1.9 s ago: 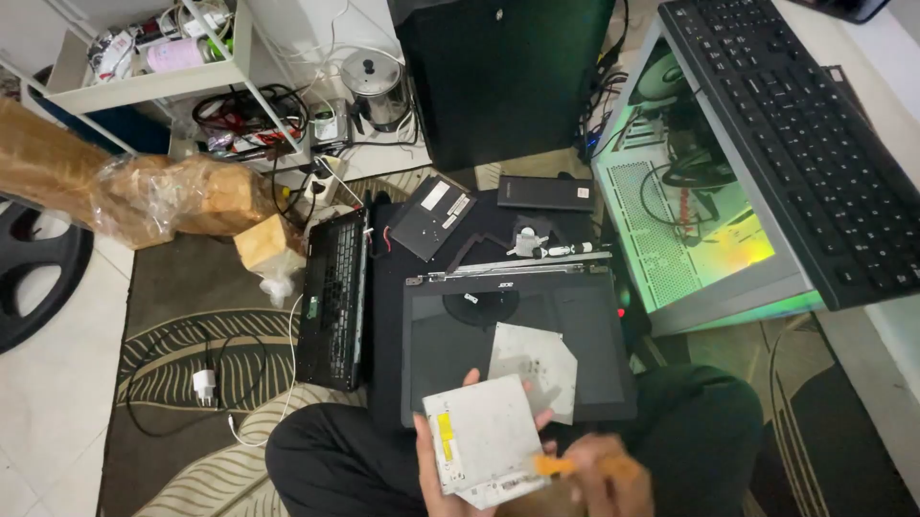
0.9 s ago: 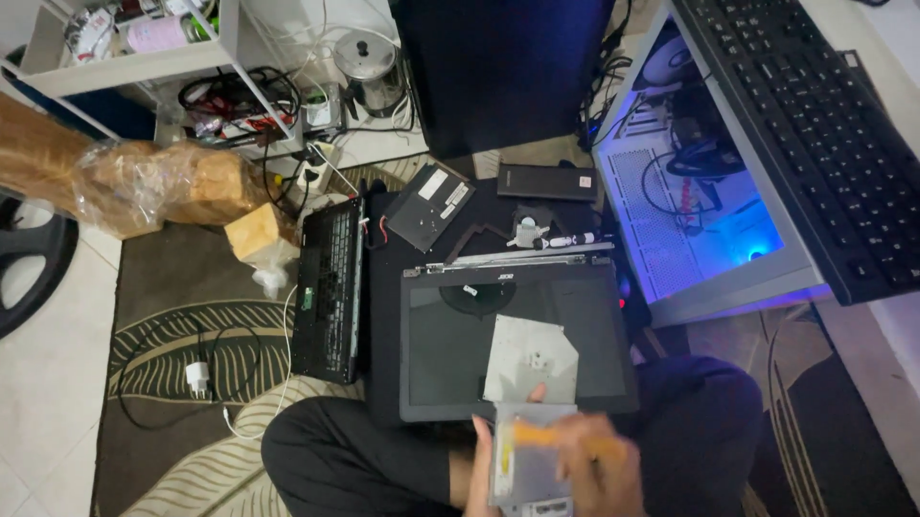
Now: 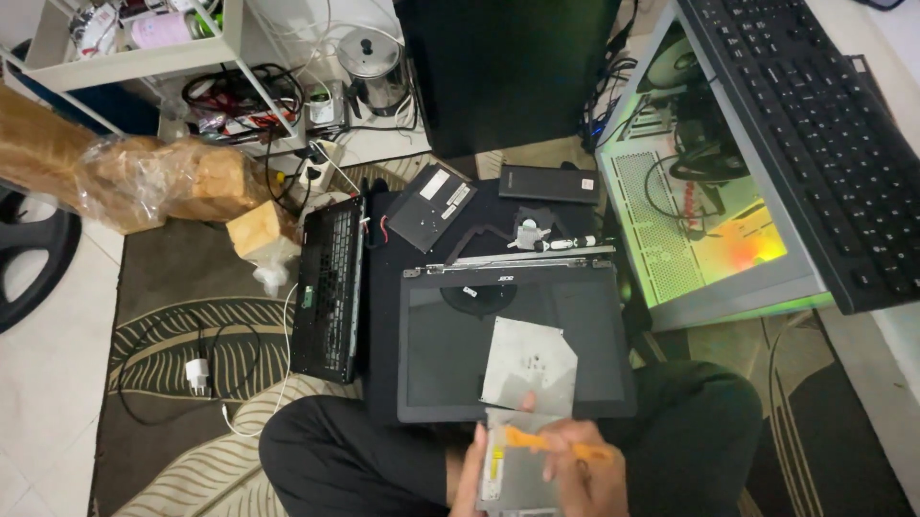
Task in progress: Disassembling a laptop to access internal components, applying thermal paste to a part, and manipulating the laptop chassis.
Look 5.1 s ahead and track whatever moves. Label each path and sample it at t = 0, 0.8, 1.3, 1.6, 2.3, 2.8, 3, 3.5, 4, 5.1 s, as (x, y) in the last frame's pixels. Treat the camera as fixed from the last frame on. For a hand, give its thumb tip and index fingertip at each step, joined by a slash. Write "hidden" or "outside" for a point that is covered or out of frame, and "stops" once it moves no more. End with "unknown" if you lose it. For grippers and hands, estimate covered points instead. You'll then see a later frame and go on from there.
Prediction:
slim laptop optical drive: (520, 467) (521, 468) (447, 509) (423, 504) (418, 475) (453, 456) (431, 438) (467, 402) (509, 380) (500, 393)
silver metal drive cover plate: (530, 366) (530, 366) (530, 366) (530, 366) (530, 366) (547, 379) (549, 381) (545, 379) (630, 378) (542, 367)
small orange-handled brush: (555, 445) (549, 449) (588, 295) (476, 221) stops
left hand: (479, 426)/(534, 400) (475, 420)/(527, 393) (386, 498)/(445, 476) (430, 513)/(450, 495) (436, 499)/(427, 468) (443, 457)/(435, 419) (430, 453)/(414, 413) (470, 450)/(459, 401) (458, 397)/(472, 358) (490, 400)/(470, 366)
right hand: (557, 440)/(550, 465) (561, 451)/(551, 472) (605, 286)/(621, 283) (488, 207)/(491, 213) (537, 322)/(541, 307) (566, 405)/(590, 377) (576, 418)/(602, 392) (537, 429)/(552, 342) (681, 370)/(682, 344) (576, 359)/(583, 340)

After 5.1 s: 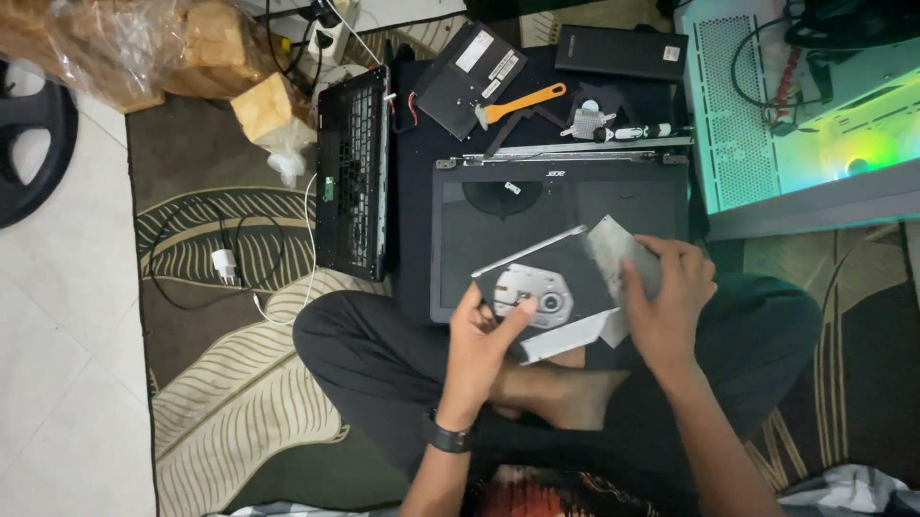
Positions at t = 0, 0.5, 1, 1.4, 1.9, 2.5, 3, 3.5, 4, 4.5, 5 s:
slim laptop optical drive: (546, 294) (474, 317) (521, 300) (567, 260) (565, 251) stops
black and white screwdriver: (637, 132) (637, 132) (628, 131) (728, 133) (641, 258) (623, 253) (622, 254) (623, 240) (630, 242) (626, 255) (736, 240)
left hand: (535, 302)/(513, 265) (464, 322)/(456, 296) (511, 304)/(506, 285) (565, 258)/(528, 214) (556, 259)/(520, 206) (551, 256)/(525, 204) (550, 256)/(524, 205) (550, 260)/(526, 206) (543, 252)/(522, 210) (537, 255)/(520, 214) (546, 254)/(523, 222)
right hand: (628, 261)/(639, 241) (666, 196)/(662, 176) (643, 141)/(636, 120) (717, 154)/(719, 154) (629, 262)/(625, 252) (614, 255)/(608, 248) (613, 258)/(608, 249) (618, 244)/(609, 239) (624, 246)/(620, 237) (616, 255)/(625, 246) (708, 238)/(718, 230)

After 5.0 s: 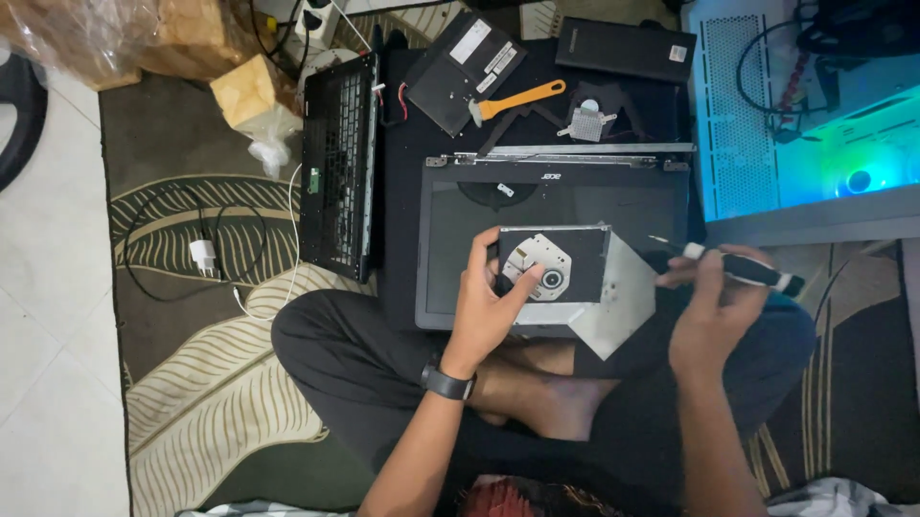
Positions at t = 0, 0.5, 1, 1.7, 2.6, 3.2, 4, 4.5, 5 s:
slim laptop optical drive: (553, 271) (547, 275) (532, 263) (566, 357) (606, 367) (468, 273) (473, 274) (508, 281) (569, 254)
silver metal drive cover plate: (618, 300) (618, 300) (618, 300) (618, 300) (618, 300) (618, 300) (612, 309) (674, 320) (629, 280)
black and white screwdriver: (740, 267) (727, 262) (718, 262) (719, 262) (719, 262) (758, 320) (650, 293) (734, 334) (680, 309)
left hand: (539, 269)/(515, 232) (536, 267)/(515, 234) (507, 257)/(485, 236) (533, 351)/(509, 306) (576, 364)/(551, 305) (455, 270)/(438, 241) (465, 271)/(431, 233) (494, 280)/(470, 237) (535, 269)/(560, 240)
right hand: (708, 257)/(719, 249) (703, 248)/(701, 249) (696, 250)/(702, 249) (694, 250)/(700, 246) (695, 248)/(703, 250) (724, 322)/(734, 317) (594, 325)/(667, 276) (688, 320)/(712, 295) (646, 301)/(676, 285)

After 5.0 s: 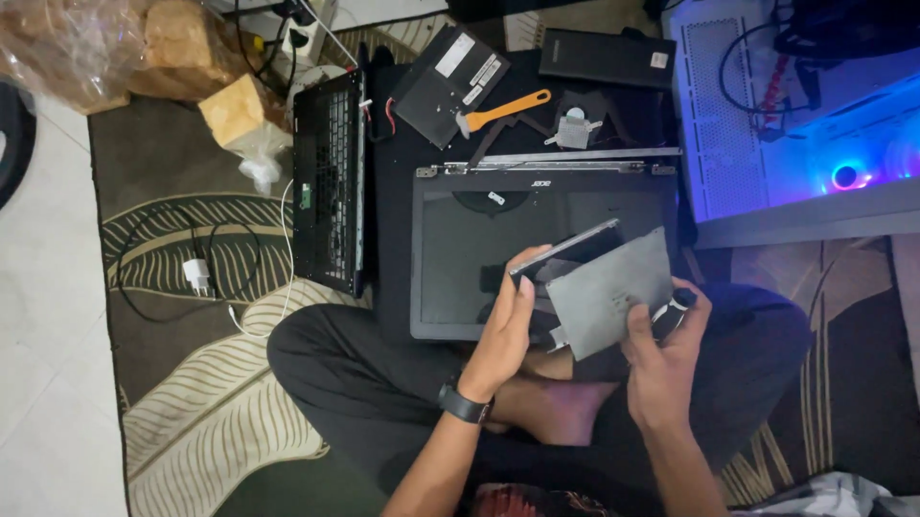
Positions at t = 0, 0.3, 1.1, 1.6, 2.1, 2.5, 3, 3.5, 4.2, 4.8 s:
slim laptop optical drive: (558, 263) (549, 262) (553, 252) (557, 240) hidden hidden hidden hidden hidden hidden
silver metal drive cover plate: (609, 293) (587, 287) (557, 286) (554, 283) (562, 285) (560, 288) (574, 283) (564, 271) (575, 276) (578, 278)
black and white screwdriver: (670, 313) (657, 311) (637, 305) (640, 305) (649, 294) (649, 292) (657, 294) (643, 298) (652, 299) (652, 300)
left hand: (524, 280)/(548, 249) (492, 290)/(550, 249) (496, 301)/(546, 249) (546, 288)/(536, 244) (546, 290)/(534, 248) (540, 291)/(526, 252) (550, 289)/(525, 294) (541, 285)/(521, 280) (546, 285)/(539, 244) (535, 280)/(538, 243)
right hand: (636, 306)/(665, 289) (625, 305)/(656, 282) (608, 299)/(642, 274) (607, 290)/(630, 280) (624, 283)/(618, 301) (616, 293)/(617, 288) (624, 291)/(623, 288) (610, 292)/(607, 289) (624, 296)/(616, 295) (619, 301)/(622, 295)

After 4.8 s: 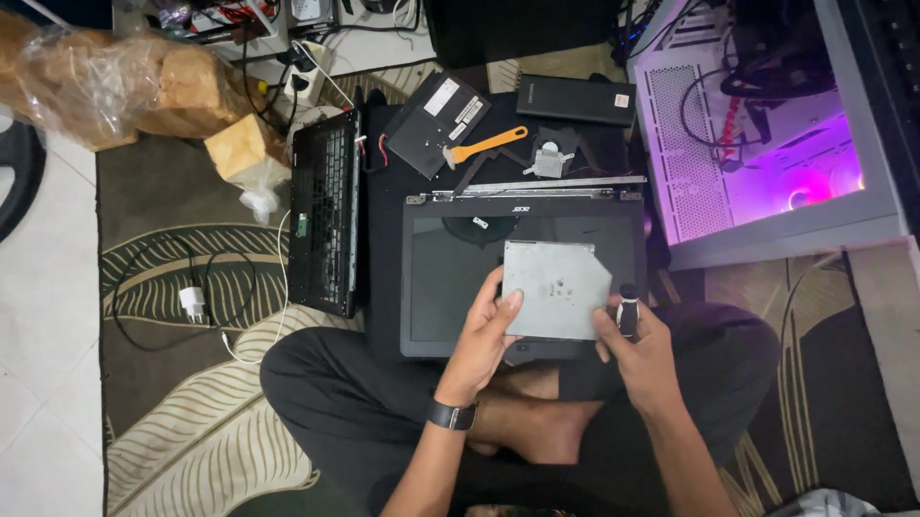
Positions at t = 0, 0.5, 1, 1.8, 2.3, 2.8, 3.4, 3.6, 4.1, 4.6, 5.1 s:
silver metal drive cover plate: (556, 290) (569, 318) (542, 325) (528, 307) (519, 306) (527, 306) stops
black and white screwdriver: (628, 313) (646, 344) (611, 348) (596, 348) (565, 292) (448, 290) stops
thin metal screwdriver bit: hidden hidden hidden hidden hidden hidden (460, 327) (457, 324) (458, 328) (509, 268) (554, 214)
left hand: (517, 293)/(519, 261) (499, 307)/(497, 264) (435, 271)/(448, 259) (480, 286)/(476, 265) (475, 285)/(473, 270) (439, 271)/(460, 287) (424, 267)/(449, 289) (424, 267)/(449, 291) (429, 268)/(451, 293) (437, 268)/(438, 302) (437, 266)/(438, 301)
right hand: (598, 315)/(601, 310) (612, 340)/(612, 346) (582, 344)/(575, 345) (572, 348)/(570, 321) (551, 318)/(547, 278) (471, 328)/(468, 326) (470, 339)/(469, 360) (463, 333)/(464, 356) (465, 341)/(472, 369) (561, 262)/(555, 264) (565, 221)/(566, 207)

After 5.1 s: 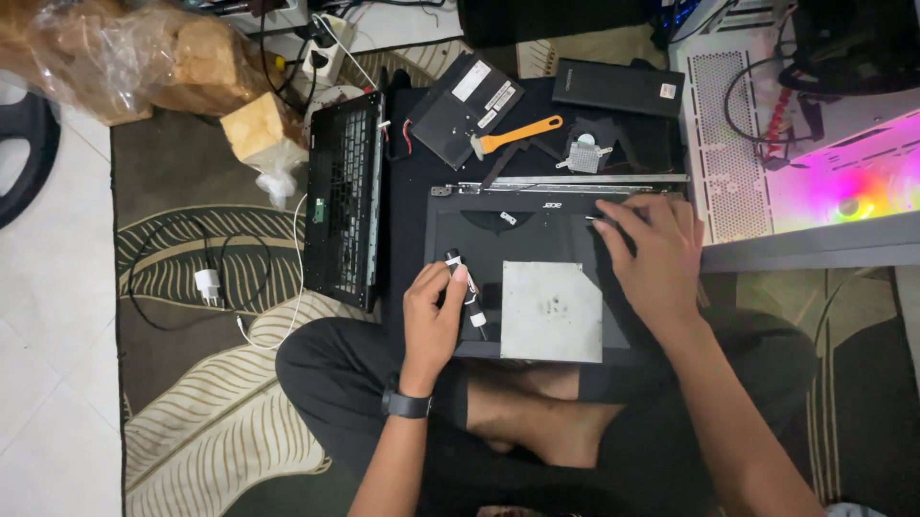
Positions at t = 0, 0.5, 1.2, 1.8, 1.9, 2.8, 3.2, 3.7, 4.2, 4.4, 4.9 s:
black and white screwdriver: (467, 292) (469, 292) (451, 275) (451, 278) (449, 279) (614, 192) (603, 196) (629, 248) (625, 256) stops
thin metal screwdriver bit: (624, 236) (627, 236) (498, 292) (499, 292) (496, 297) hidden hidden (571, 278) stops
left hand: (462, 268)/(461, 304) (463, 268)/(471, 298) (430, 266)/(455, 268) (427, 267)/(453, 272) (432, 266)/(456, 271) (463, 270)/(476, 273) (465, 270)/(477, 281) (553, 283)/(547, 256) (574, 293)/(568, 283) (571, 292)/(565, 286) (567, 294)/(560, 292)
right hand: (599, 224)/(602, 209) (630, 235)/(630, 232) (506, 308)/(491, 292) (513, 300)/(499, 287) (510, 305)/(497, 292) (581, 199)/(587, 195) (569, 208)/(587, 217) (616, 260)/(681, 210) (609, 267)/(675, 218) stops

